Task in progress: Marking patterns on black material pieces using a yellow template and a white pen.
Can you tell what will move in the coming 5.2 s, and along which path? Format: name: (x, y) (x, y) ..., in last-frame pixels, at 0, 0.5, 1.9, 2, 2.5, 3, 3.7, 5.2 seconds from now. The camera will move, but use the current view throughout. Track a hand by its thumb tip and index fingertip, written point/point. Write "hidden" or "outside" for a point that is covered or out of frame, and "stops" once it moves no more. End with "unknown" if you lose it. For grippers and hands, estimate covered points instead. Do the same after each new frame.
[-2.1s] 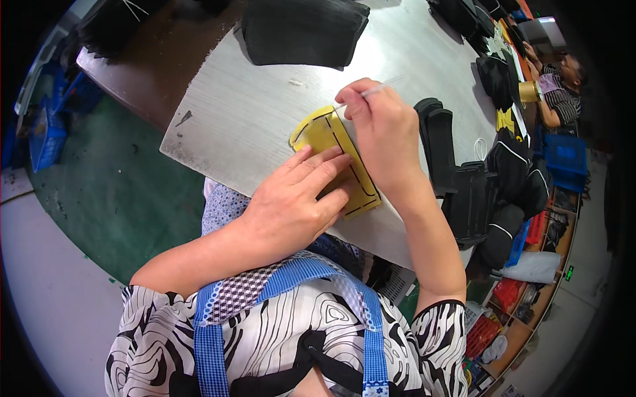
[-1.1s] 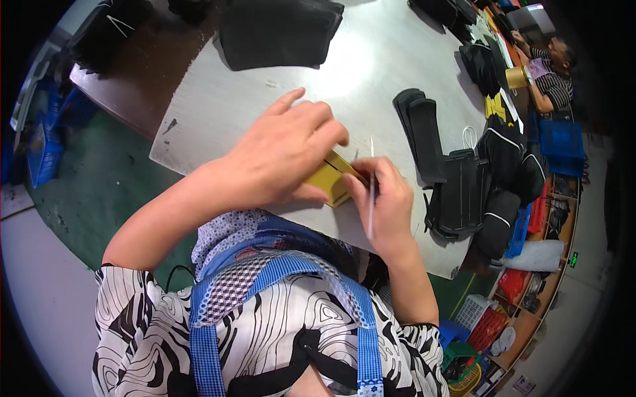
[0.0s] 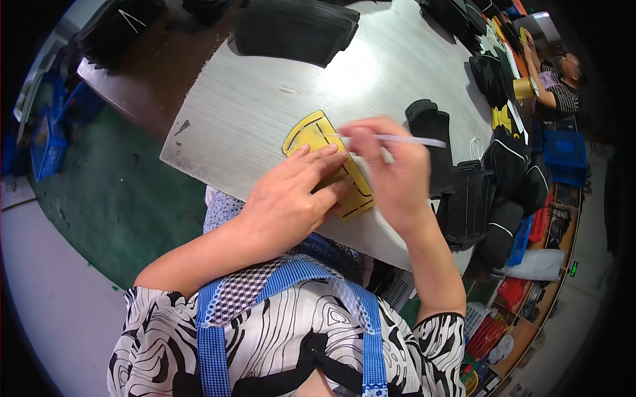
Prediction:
yellow template: (331, 162) (331, 163) (334, 165) (330, 167) (309, 137) (333, 160) (343, 168) (309, 137)
white pen: (393, 139) (391, 165) (393, 214) (384, 208) (346, 114) (360, 105) (421, 204) (346, 107)
black material piece: hidden hidden (304, 121) (318, 112) hidden hidden hidden hidden
right hand: (349, 130)/(347, 132) (358, 160)/(356, 165) (369, 194)/(376, 184) (364, 191)/(377, 177) (308, 126)/(308, 122) (344, 104)/(342, 110) (384, 197)/(383, 198) (314, 117)/(317, 118)

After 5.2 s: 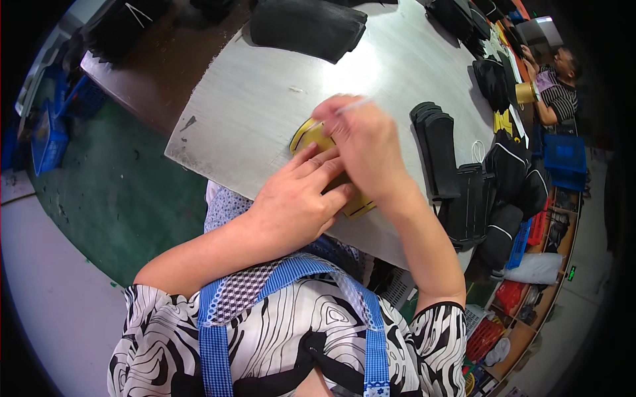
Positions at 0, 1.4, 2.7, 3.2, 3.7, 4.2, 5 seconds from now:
yellow template: (312, 136) (450, 153) (338, 167) (350, 175) (456, 157) (335, 165) (322, 145)
white pen: (350, 107) (475, 213) (409, 186) (425, 208) (476, 214) (397, 205) (357, 107)
left hand: (332, 208)/(348, 187) (285, 175)/(308, 119) (335, 204)/(347, 187) (334, 197)/(352, 172) (285, 166)/(308, 112) (342, 212)/(355, 186) (339, 212)/(344, 197)
right hand: (319, 116)/(321, 118) (468, 189)/(463, 187) (372, 177)/(370, 182) (387, 197)/(386, 193) (472, 188)/(470, 185) (375, 189)/(387, 173) (333, 112)/(331, 114)

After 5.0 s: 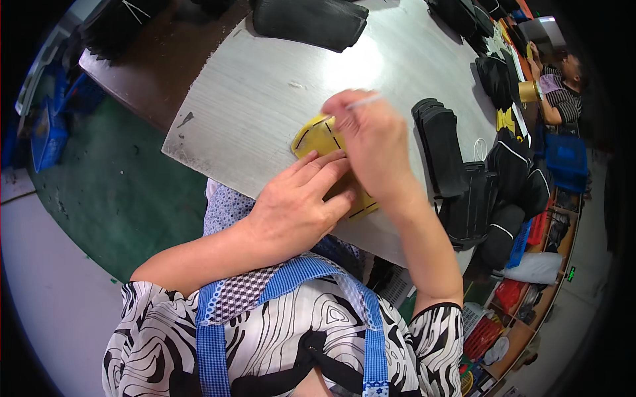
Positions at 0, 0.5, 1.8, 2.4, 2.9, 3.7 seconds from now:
yellow template: (322, 142) (336, 162) (347, 166) (317, 132) (337, 163) (382, 142)
white pen: (358, 103) (423, 209) (405, 217) (361, 134) (411, 183) (431, 202)
left hand: (338, 209)/(344, 195) (336, 210)/(346, 188) (321, 183)/(339, 155) (330, 202)/(345, 181) (337, 206)/(346, 181) (320, 119)/(330, 61)
right hand: (333, 108)/(331, 110) (385, 200)/(385, 202) (383, 194)/(388, 187) (332, 128)/(332, 122) (372, 178)/(370, 181) (410, 175)/(418, 171)

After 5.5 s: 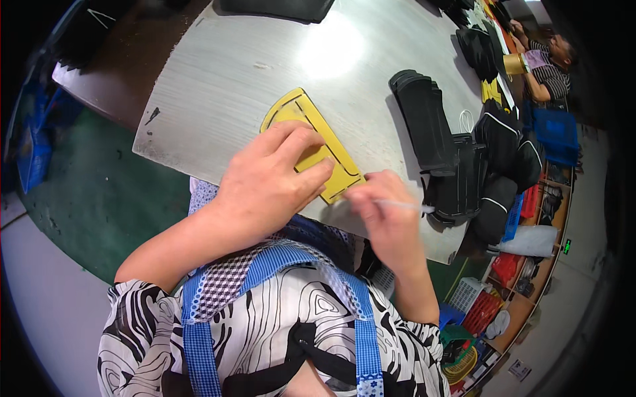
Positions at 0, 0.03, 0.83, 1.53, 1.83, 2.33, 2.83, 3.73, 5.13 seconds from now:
yellow template: (318, 147) (319, 150) (424, 129) (314, 139) (295, 115) (314, 141) (327, 160) (317, 157) (335, 186)
white pen: (390, 203) (380, 207) (459, 196) (403, 122) (334, 74) (411, 173) (359, 179) (391, 196) (364, 190)
black material piece: hidden hidden (313, 71) (321, 95) (321, 95) (321, 95) (321, 95) hidden hidden
left hand: (315, 185)/(325, 165) (315, 184)/(325, 164) (269, 183)/(293, 127) (314, 182)/(332, 158) (311, 189)/(323, 169) (316, 186)/(329, 162) (313, 179)/(339, 124) (319, 201)/(337, 177) (319, 197)/(343, 158)
right hand: (362, 184)/(360, 187) (358, 187)/(356, 190) (448, 168)/(441, 166) (356, 113)/(356, 109) (297, 92)/(298, 92) (369, 167)/(368, 171) (341, 166)/(346, 148) (369, 177)/(382, 158) (356, 171)/(360, 163)

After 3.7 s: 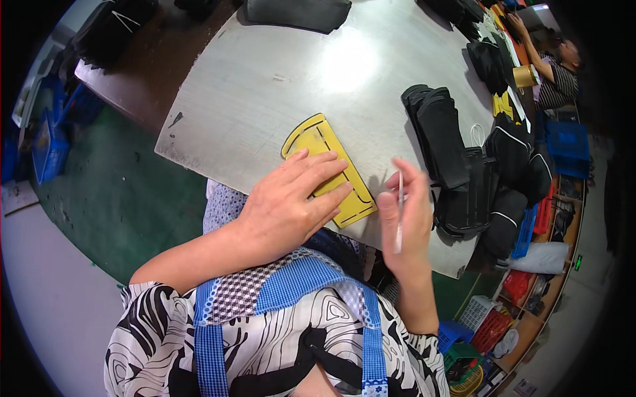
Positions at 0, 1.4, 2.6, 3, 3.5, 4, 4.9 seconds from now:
yellow template: (330, 167) (347, 195) (331, 160) (334, 155) (333, 161) (354, 158) (329, 153)
white pen: (400, 206) (375, 200) (422, 139) (366, 99) (399, 224) (401, 201) (405, 180)
left hand: (331, 210)/(349, 187) (332, 206)/(355, 168) (330, 196)/(345, 172) (329, 199)/(344, 180) (326, 196)/(342, 174) (332, 140)/(346, 91) (333, 194)/(348, 169)
right hand: (379, 187)/(392, 170) (367, 181)/(371, 174) (386, 124)/(377, 127) (342, 101)/(341, 108) (373, 206)/(372, 207) (381, 173)/(391, 165) (382, 165)/(390, 153)

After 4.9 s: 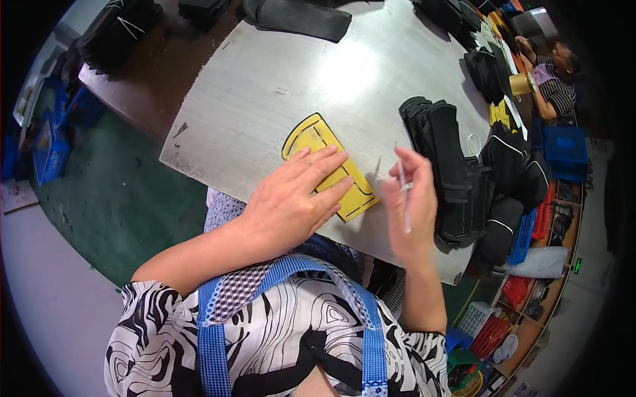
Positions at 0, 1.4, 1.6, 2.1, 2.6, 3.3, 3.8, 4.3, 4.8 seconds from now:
yellow template: (331, 165) (347, 181) (441, 136) (397, 152) (354, 187) (321, 152) (346, 175) (363, 198) (444, 147)
white pen: (403, 191) (378, 200) (469, 196) (443, 209) (407, 236) (358, 127) (423, 207) (391, 205) (473, 190)
black material piece: hidden hidden (304, 21) (327, 119) (443, 145) stops
black material piece: hidden hidden hidden (348, 96) (332, 85) (332, 85) (332, 85) (332, 85) (280, 112)
left hand: (334, 204)/(348, 180) (335, 186)/(351, 146) (291, 81)/(294, 33) (292, 182)/(304, 133) (341, 222)/(359, 199) (339, 215)/(351, 196) (341, 213)/(355, 194) (347, 199)/(359, 171) (273, 109)/(277, 86)
right hand: (381, 176)/(390, 164) (363, 184)/(372, 175) (459, 170)/(458, 170) (425, 188)/(426, 181) (384, 213)/(389, 203) (331, 136)/(331, 133) (391, 201)/(388, 208) (383, 194)/(389, 176) (466, 168)/(467, 165)

